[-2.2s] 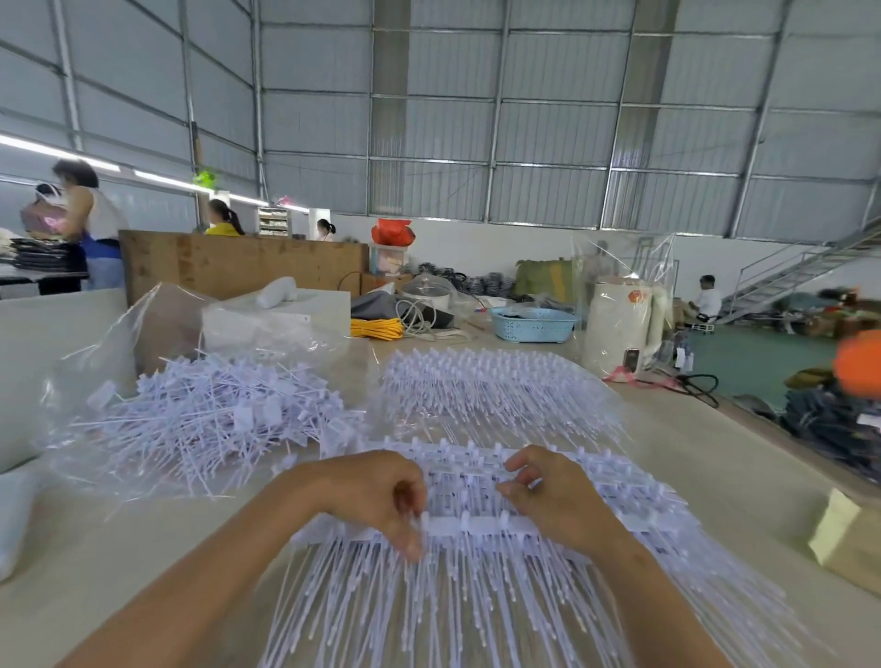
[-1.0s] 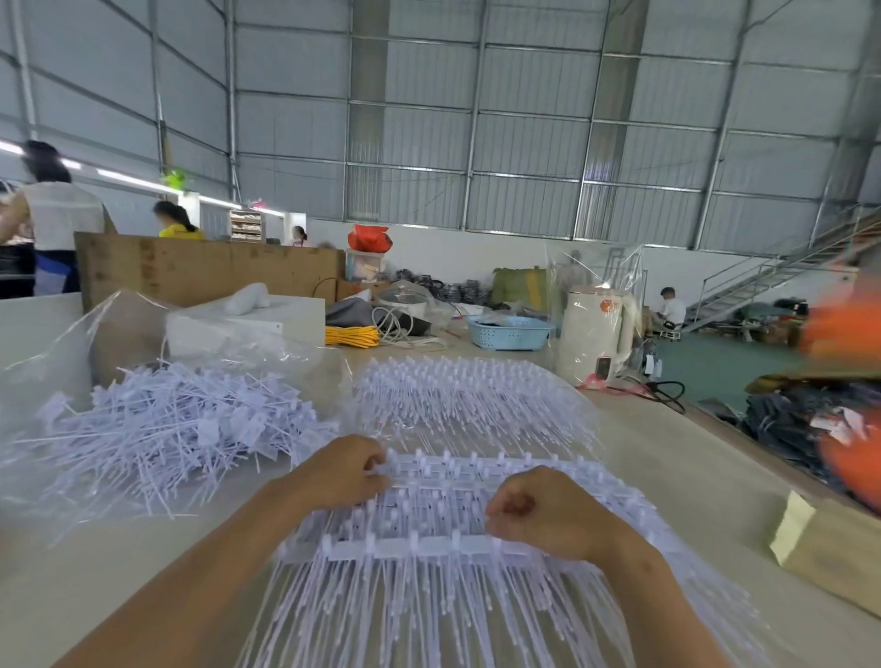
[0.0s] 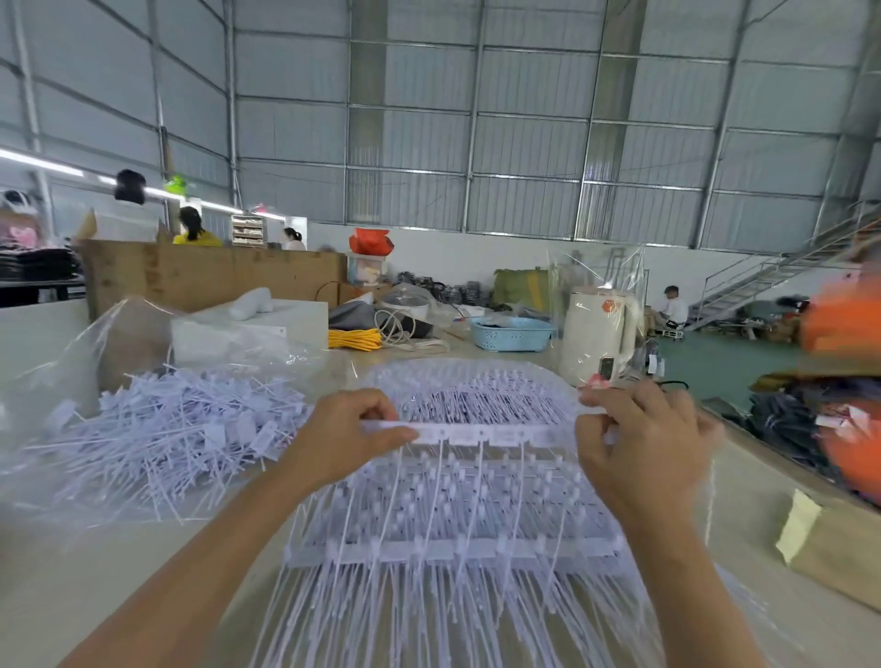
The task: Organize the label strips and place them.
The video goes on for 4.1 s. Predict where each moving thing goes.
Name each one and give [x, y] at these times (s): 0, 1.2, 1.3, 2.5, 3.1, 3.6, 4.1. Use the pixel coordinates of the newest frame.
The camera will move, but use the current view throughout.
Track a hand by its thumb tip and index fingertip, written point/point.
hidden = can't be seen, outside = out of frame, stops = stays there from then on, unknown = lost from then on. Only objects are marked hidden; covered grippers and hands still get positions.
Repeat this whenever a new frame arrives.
white plastic label strip: [530, 435] [524, 463] [554, 451] [552, 475] [526, 444] [562, 456] [564, 458]
bunch of white label ties: hidden hidden hidden [403, 415] [372, 400] [433, 414] [416, 421]
left hand: [419, 431]/[398, 430] [407, 415]/[394, 436] [386, 412]/[374, 438] [434, 406]/[424, 430] [390, 398]/[393, 407] [460, 407]/[466, 416] [446, 406]/[445, 427]
right hand: [602, 409]/[585, 400] [401, 448]/[411, 455] [392, 456]/[403, 461] [427, 440]/[440, 449] [383, 439]/[391, 446] [426, 448]/[433, 387] [440, 430]/[465, 451]

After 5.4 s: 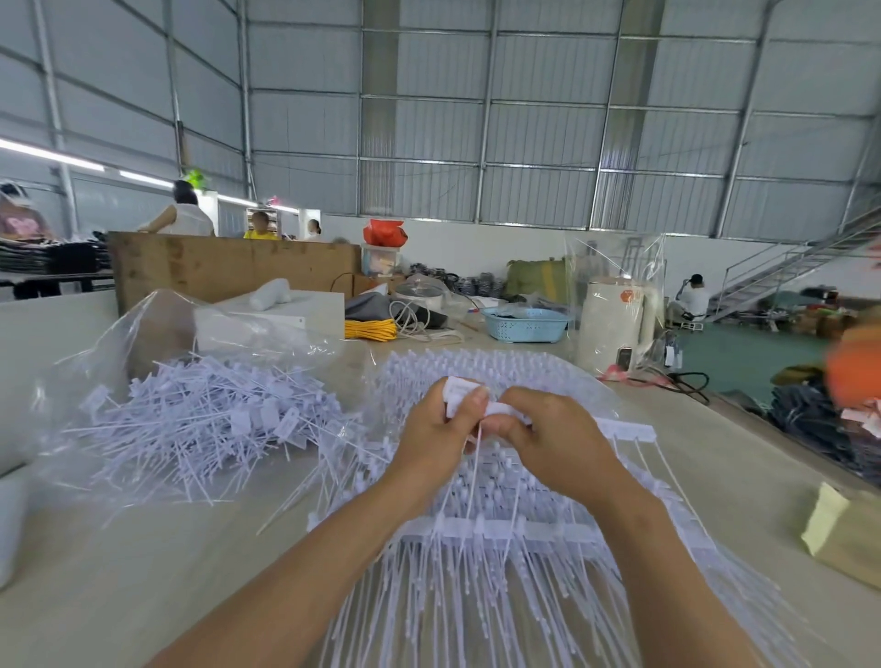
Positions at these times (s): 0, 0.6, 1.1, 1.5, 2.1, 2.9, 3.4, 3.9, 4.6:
white plastic label strip: [564, 421] [611, 424] [732, 445] [670, 428] [707, 412] [555, 448] [559, 457] [558, 440] [576, 458]
bunch of white label ties: [460, 399] [473, 396] [363, 293] [218, 403] hidden hidden hidden hidden hidden
bunch of white label ties: hidden hidden hidden hidden hidden hidden hidden [471, 415] [473, 441]
left hand: [481, 388]/[486, 394] [494, 383]/[496, 409] [357, 246]/[367, 262] [219, 380]/[209, 388] [430, 421]/[413, 371] [447, 413]/[461, 434] [459, 432]/[464, 445] [488, 409]/[496, 427] [481, 404]/[484, 441]
right hand: [479, 412]/[502, 423] [504, 410]/[511, 425] [543, 391]/[563, 407] [524, 407]/[534, 406] [554, 380]/[550, 360] [458, 442]/[469, 442] [494, 445]/[499, 466] [492, 422]/[500, 445] [481, 428]/[490, 446]

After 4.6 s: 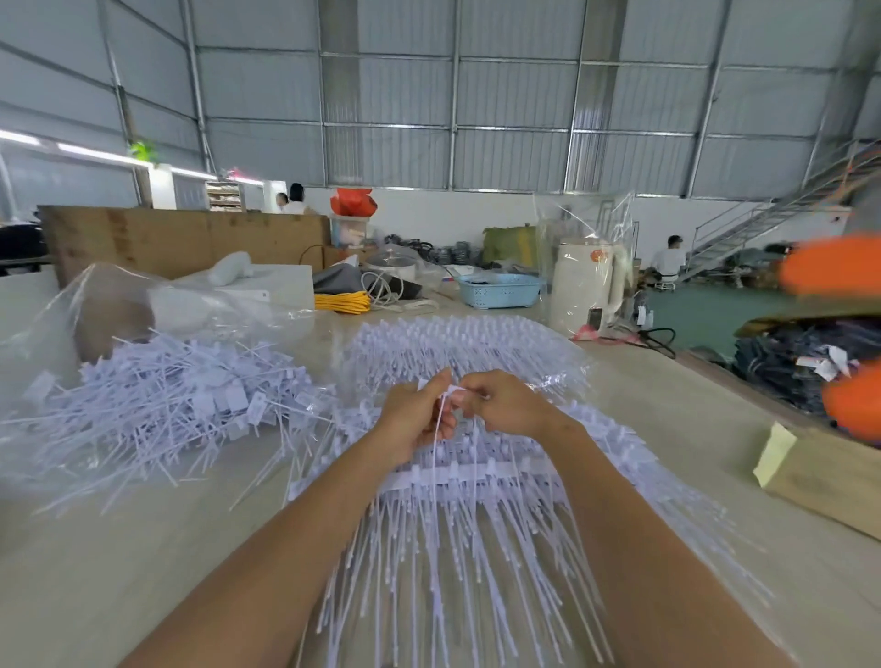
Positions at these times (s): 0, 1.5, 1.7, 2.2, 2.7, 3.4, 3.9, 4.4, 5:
white plastic label strip: [544, 413] hidden hidden [522, 411] [539, 411] [487, 379] [489, 390] [503, 389] [492, 418]
bunch of white label ties: [443, 404] [431, 423] [433, 423] [425, 404] [425, 424] [444, 392] [434, 383] [436, 398] [204, 375]
left hand: [450, 367]/[454, 403] [455, 407]/[450, 418] [454, 403]/[456, 420] [449, 384]/[444, 403] [452, 405]/[443, 416] [444, 334]/[470, 373] [463, 358]/[459, 374] [463, 358]/[460, 378] [230, 347]/[215, 349]
right hand: [451, 391]/[461, 408] [556, 330]/[545, 334] [542, 292]/[525, 294] [455, 403]/[452, 399] [469, 410]/[467, 410] [464, 380]/[454, 364] [460, 391]/[470, 404] [483, 388]/[494, 397] [475, 418]/[485, 423]

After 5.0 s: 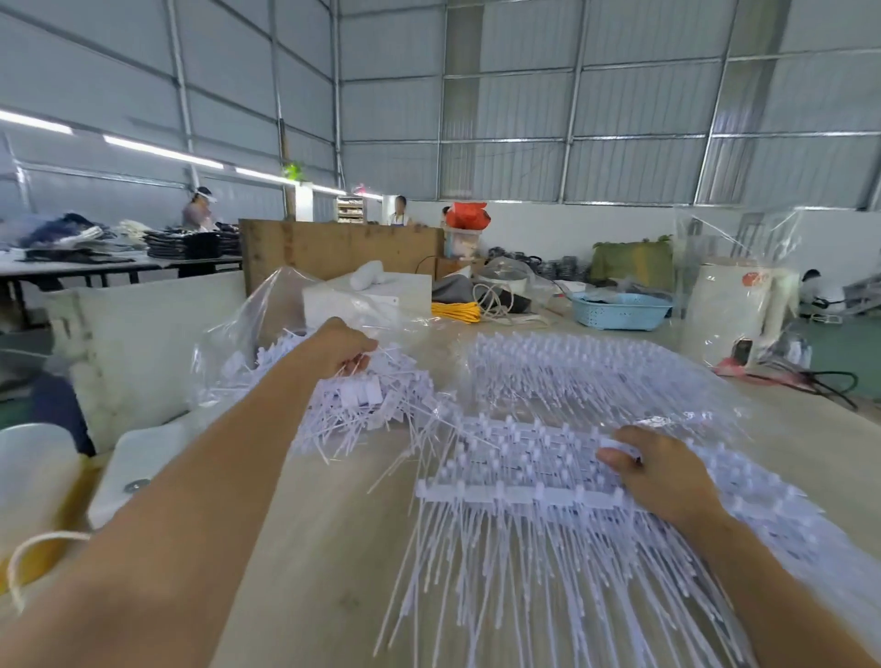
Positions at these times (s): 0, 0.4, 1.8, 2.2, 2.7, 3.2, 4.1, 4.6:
white plastic label strip: [622, 449] [623, 449] [632, 439] [676, 424] [643, 423] [642, 424] hidden hidden
bunch of white label ties: hidden hidden hidden [599, 412] [608, 435] [586, 429] [616, 419] [625, 410]
left hand: [374, 347]/[363, 347] [316, 332]/[295, 316] [623, 416]/[624, 446] [615, 382]/[601, 400] [613, 373]/[644, 427] [622, 401]/[628, 432] [604, 351]/[643, 400] [635, 444]/[657, 425]
right hand: [603, 447]/[613, 454] [601, 450]/[609, 447] [622, 449]/[631, 457] [664, 428]/[658, 433] [621, 427]/[619, 412] [626, 425]/[625, 426] [608, 383]/[608, 385] [628, 364]/[617, 362]

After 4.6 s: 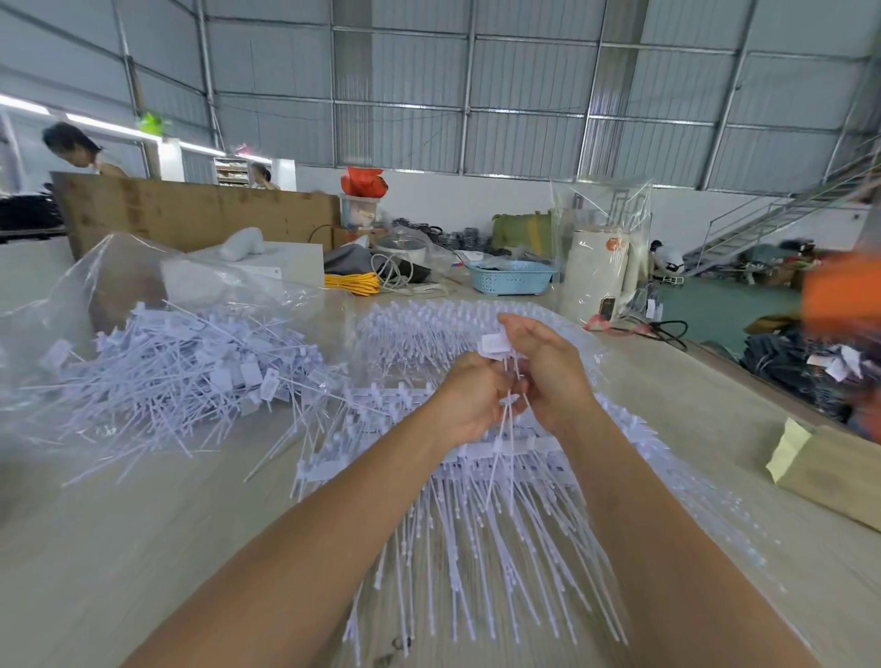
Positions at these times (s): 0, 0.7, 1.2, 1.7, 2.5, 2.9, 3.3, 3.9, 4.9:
white plastic label strip: hidden [452, 453] [452, 453] [452, 453] [533, 403] [535, 394] [534, 405] [551, 430] [582, 434]
bunch of white label ties: [501, 365] [306, 367] [282, 377] hidden hidden hidden hidden hidden hidden
left hand: [511, 395]/[527, 375] [313, 332]/[314, 328] [281, 349]/[291, 344] [402, 418]/[378, 422] [411, 410]/[413, 377] [394, 347]/[391, 339] [420, 338]/[415, 356] [423, 338]/[406, 373] [458, 362]/[443, 385]
right hand: [502, 321]/[493, 320] [482, 396]/[480, 397] [485, 402]/[480, 399] [487, 408]/[478, 407] [440, 404]/[447, 396] [456, 377]/[455, 370] [421, 358]/[436, 355] [416, 370]/[426, 372] [432, 389]/[427, 394]

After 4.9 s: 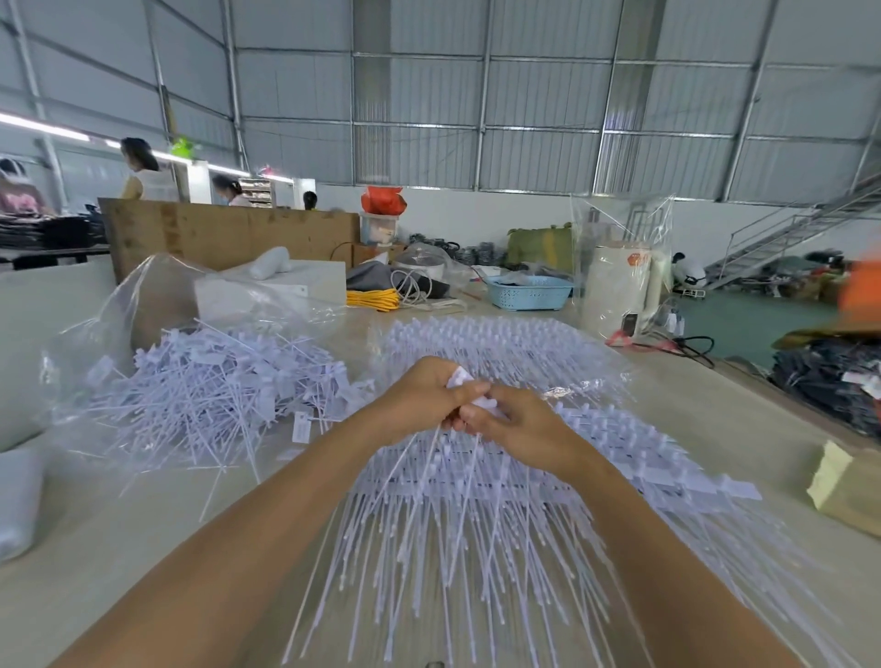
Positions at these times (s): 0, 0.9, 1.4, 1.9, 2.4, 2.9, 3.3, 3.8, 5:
white plastic label strip: [613, 457] [591, 432] [607, 452] [604, 449] [604, 441] [634, 430] [626, 458] [622, 464] [617, 445]
bunch of white label ties: [458, 381] [412, 364] [455, 400] [456, 385] [459, 381] [435, 394] [333, 351] hidden hidden
left hand: [485, 382]/[471, 405] [423, 346]/[424, 362] [504, 388]/[493, 397] [485, 382]/[485, 391] [487, 375]/[483, 395] [489, 363]/[474, 380] [376, 318]/[359, 343] [238, 343]/[192, 326] [504, 389]/[509, 409]
right hand: [460, 409]/[454, 414] [449, 386]/[463, 399] [482, 397]/[490, 384] [468, 401]/[472, 369] [484, 393]/[482, 394] [502, 405]/[503, 403] [506, 414]/[511, 405] [503, 414]/[507, 400] [519, 406]/[511, 410]

